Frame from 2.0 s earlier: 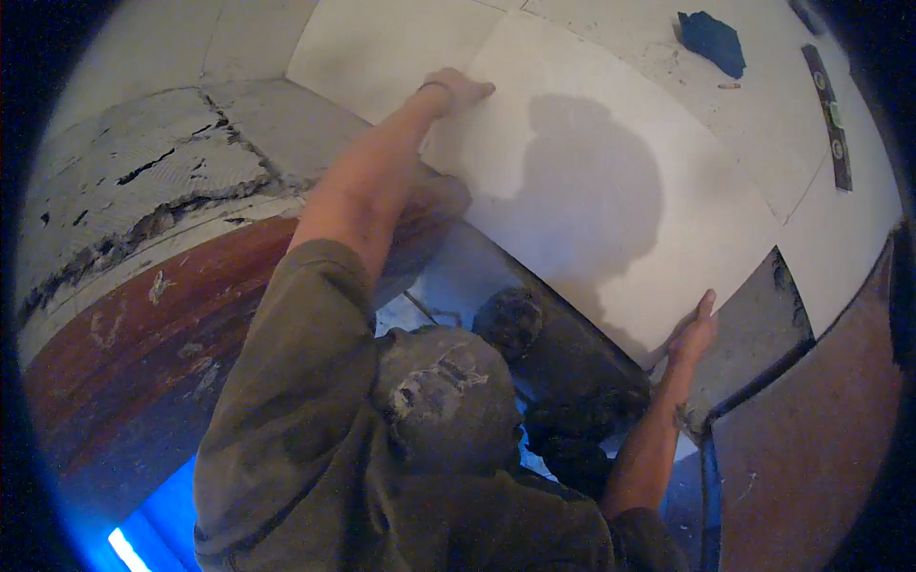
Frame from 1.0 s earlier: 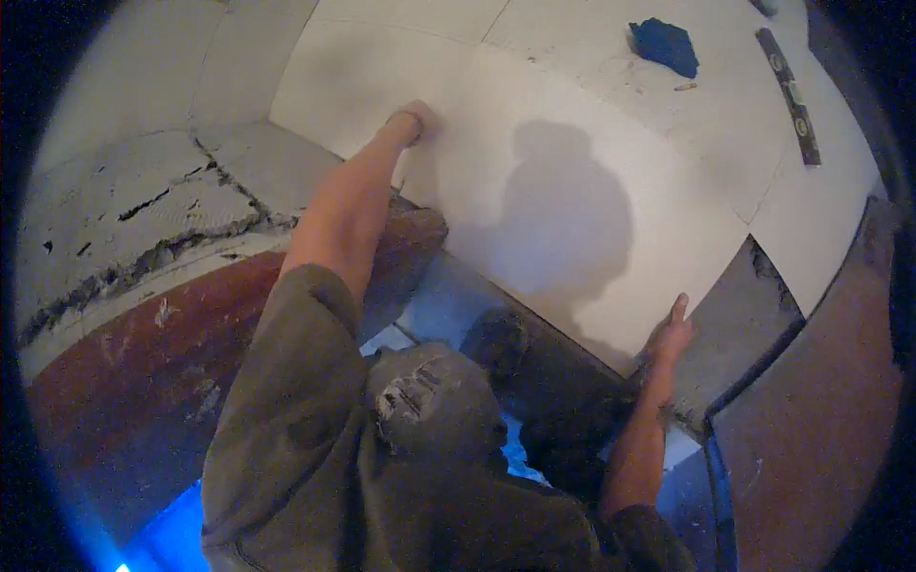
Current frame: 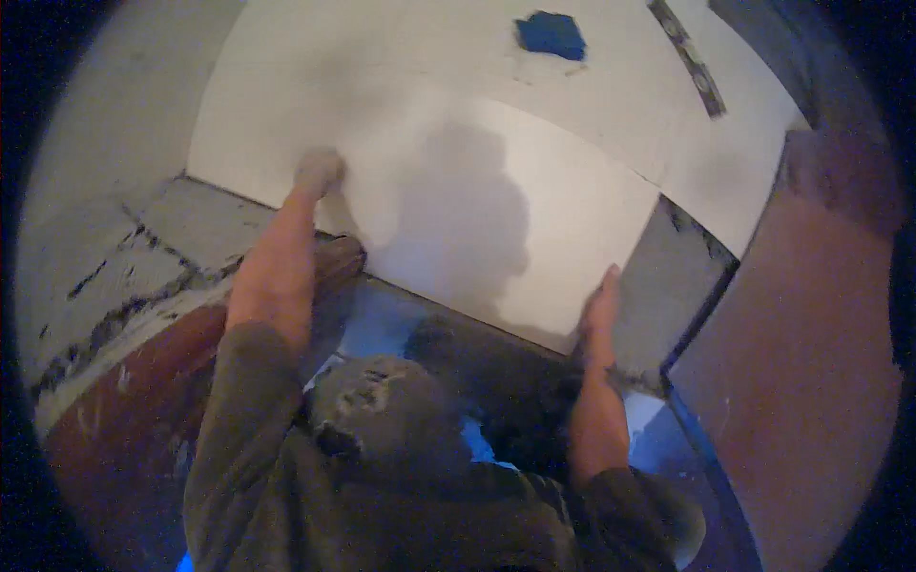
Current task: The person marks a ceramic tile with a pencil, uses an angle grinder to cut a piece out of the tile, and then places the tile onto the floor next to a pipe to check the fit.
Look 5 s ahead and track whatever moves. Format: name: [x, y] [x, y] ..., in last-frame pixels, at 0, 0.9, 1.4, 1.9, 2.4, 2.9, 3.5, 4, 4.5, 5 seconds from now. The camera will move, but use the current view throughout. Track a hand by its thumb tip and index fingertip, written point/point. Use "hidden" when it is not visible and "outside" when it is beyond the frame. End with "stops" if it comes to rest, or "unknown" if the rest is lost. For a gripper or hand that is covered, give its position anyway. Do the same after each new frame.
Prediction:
large cream ceramic tile: [487, 214] [504, 207] [512, 187] [476, 196] [483, 194] [486, 181] [470, 197] [490, 205] [493, 210] [489, 200]
left hand: [346, 168]/[341, 166] [356, 175]/[350, 169] [466, 190]/[446, 171] [425, 265]/[413, 258] [458, 252]/[447, 242] [441, 118]/[395, 102] [424, 99]/[389, 88] [392, 88]/[378, 79] [390, 106]/[367, 88] [556, 250]/[548, 199]
right hand: [622, 273]/[603, 273] [626, 269]/[610, 267] [632, 268]/[615, 263] [626, 272]/[617, 276] [630, 267]/[617, 268] [633, 266]/[623, 265] [638, 271]/[625, 268] [630, 270]/[618, 271] [622, 264]/[609, 264] [668, 273]/[652, 279]

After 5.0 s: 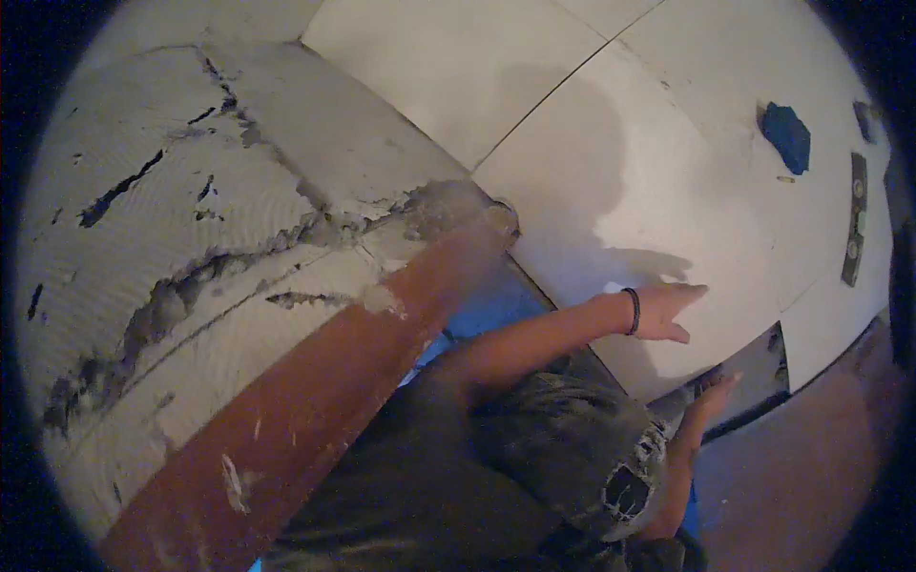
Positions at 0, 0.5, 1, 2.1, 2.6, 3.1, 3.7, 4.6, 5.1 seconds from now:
large cream ceramic tile: [637, 229] [635, 224] [670, 268] [642, 231] stops
short pencil: [786, 179] [786, 179] [786, 179] [786, 179] [786, 179] [792, 173] [765, 324] [784, 319] [616, 209]
left hand: [690, 332]/[703, 279] [678, 305]/[681, 268] [675, 137]/[677, 102] [637, 141]/[593, 109] [555, 101]/[538, 80] [547, 241]/[533, 222] [576, 144]/[572, 107] [709, 190]/[686, 145] [606, 320]/[616, 298]
right hand: [733, 370]/[717, 362] [738, 348]/[732, 357] [744, 319]/[739, 317] [838, 479]/[844, 462] [811, 256]/[811, 236] [791, 181]/[790, 175] [767, 330]/[761, 325] [780, 332]/[778, 337] [630, 216]/[630, 206]

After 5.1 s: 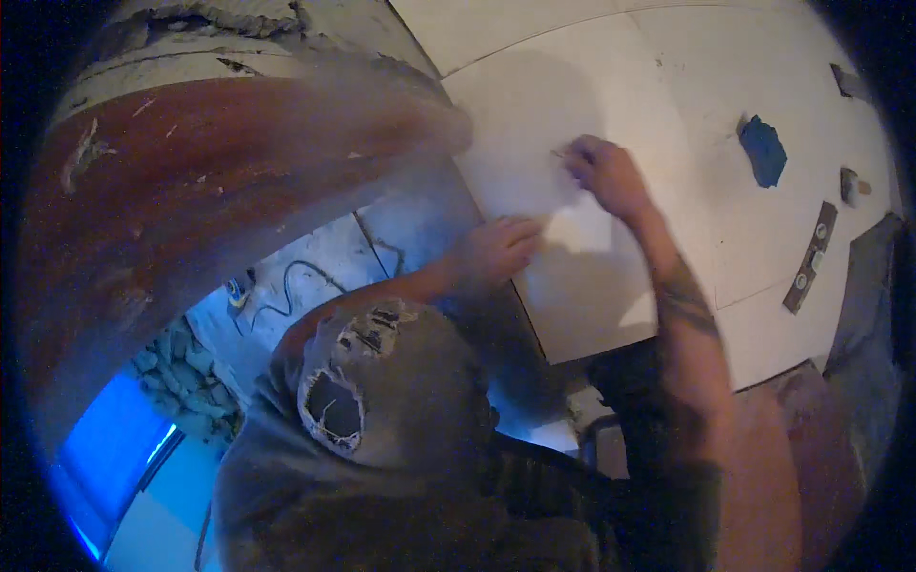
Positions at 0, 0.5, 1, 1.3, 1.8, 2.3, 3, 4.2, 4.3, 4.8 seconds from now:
short pencil: [561, 153] [488, 145] [483, 145] [481, 144] [478, 144] hidden hidden [481, 151] stops
right hand: [573, 164]/[576, 157] [492, 147]/[501, 147] [488, 150]/[496, 148] [486, 149]/[492, 146] [482, 154]/[489, 149] [466, 165]/[475, 160] [467, 162]/[473, 164] [488, 156]/[495, 158] stops

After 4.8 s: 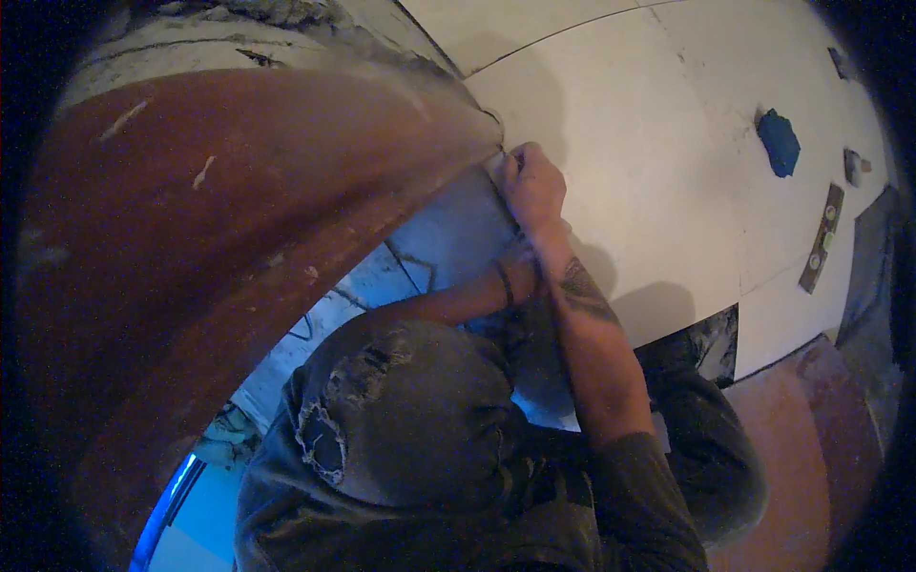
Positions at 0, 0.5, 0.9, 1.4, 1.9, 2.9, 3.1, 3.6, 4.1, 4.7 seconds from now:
short pencil: [505, 153] [506, 152] [503, 148] [507, 152] [506, 148] [505, 139] [509, 139] [512, 138] [504, 139] [505, 124]
right hand: [512, 157]/[519, 157] [509, 158]/[516, 158] [512, 154]/[520, 152] [510, 159]/[518, 158] [496, 163]/[505, 162] [517, 140]/[526, 138] [516, 141]/[525, 140] [516, 138]/[526, 140] [512, 140]/[521, 139] [513, 126]/[522, 127]

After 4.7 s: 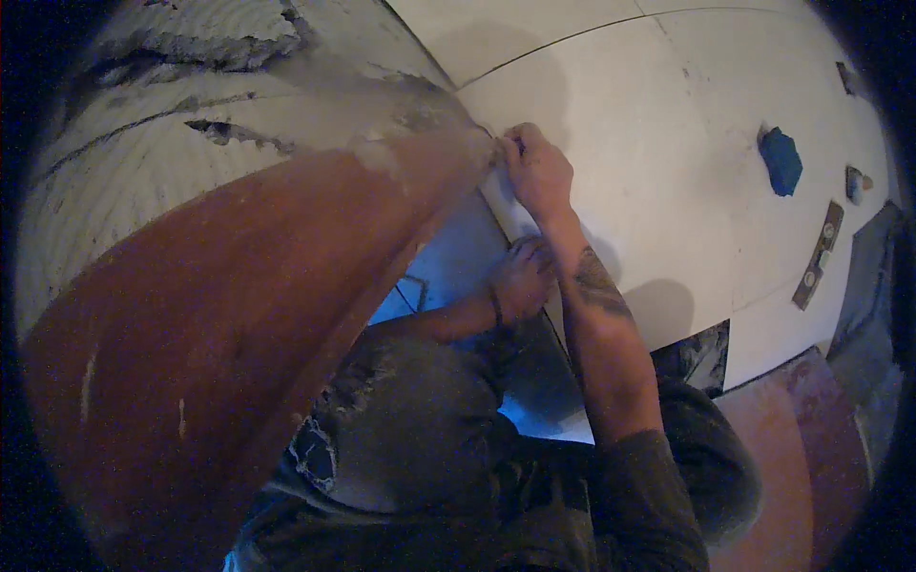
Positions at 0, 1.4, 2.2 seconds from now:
large cream ceramic tile: [611, 193] [611, 193] [596, 210]
short pencil: [501, 139] hidden [732, 237]
left hand: [551, 292]/[558, 268] [536, 282]/[546, 261] [669, 99]/[664, 71]
right hand: [509, 141]/[518, 142] [607, 129]/[605, 128] [735, 242]/[731, 242]

